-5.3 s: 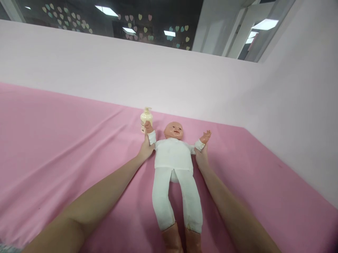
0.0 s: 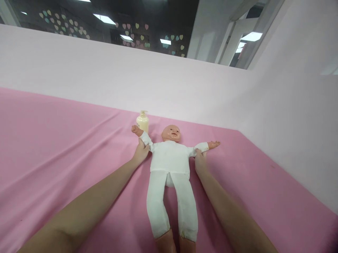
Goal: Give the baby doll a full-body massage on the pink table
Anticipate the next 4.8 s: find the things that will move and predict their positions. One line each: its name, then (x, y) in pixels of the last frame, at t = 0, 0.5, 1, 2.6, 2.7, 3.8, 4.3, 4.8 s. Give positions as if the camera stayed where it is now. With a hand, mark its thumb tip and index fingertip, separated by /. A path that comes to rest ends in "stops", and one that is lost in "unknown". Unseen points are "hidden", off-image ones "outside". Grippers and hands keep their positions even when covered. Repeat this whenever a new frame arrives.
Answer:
left hand: (148, 145)/(145, 135) (152, 148)/(155, 138) (151, 146)/(148, 136) (151, 145)/(147, 136) (151, 147)/(149, 139) (150, 150)/(157, 138) (152, 144)/(143, 134) (153, 149)/(159, 138)
right hand: (197, 148)/(210, 141) (187, 152)/(185, 145) (189, 149)/(190, 144) (190, 149)/(191, 148) (188, 149)/(189, 147) (186, 154)/(184, 150) (190, 148)/(189, 147) (186, 154)/(182, 150)

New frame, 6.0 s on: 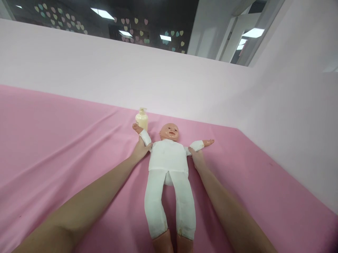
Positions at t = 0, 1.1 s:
left hand: (151, 144)/(146, 133) (150, 147)/(157, 137)
right hand: (190, 147)/(188, 144) (182, 151)/(180, 145)

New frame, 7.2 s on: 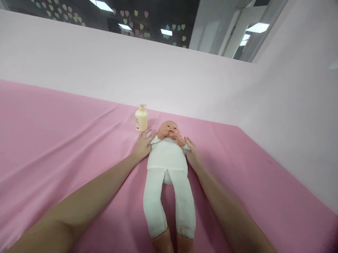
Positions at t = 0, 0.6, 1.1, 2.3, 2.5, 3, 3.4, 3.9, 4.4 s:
left hand: (149, 144)/(156, 132) (148, 144)/(157, 135) (149, 140)/(142, 125) (148, 144)/(156, 133) (148, 141)/(149, 129) (148, 144)/(156, 133) (148, 141)/(147, 129) (148, 144)/(155, 133) (148, 141)/(149, 130)
right hand: (186, 146)/(184, 137) (186, 149)/(182, 139) (190, 144)/(192, 137) (185, 146)/(182, 136) (187, 145)/(190, 134) (185, 145)/(182, 138) (188, 144)/(188, 136) (186, 147)/(182, 138) (189, 145)/(192, 135)

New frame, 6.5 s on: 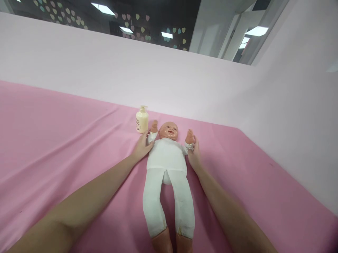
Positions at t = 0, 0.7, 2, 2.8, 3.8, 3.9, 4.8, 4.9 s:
left hand: (153, 142)/(151, 129) (158, 143)/(155, 132) (153, 139)/(151, 139) (142, 132)/(140, 134) (144, 133)/(141, 129) (151, 138)/(149, 132) (148, 135)/(145, 130) (150, 136)/(148, 129)
right hand: (188, 147)/(193, 135) (183, 147)/(184, 138) (185, 146)/(187, 147) (195, 142)/(195, 144) (197, 142)/(198, 144) unknown

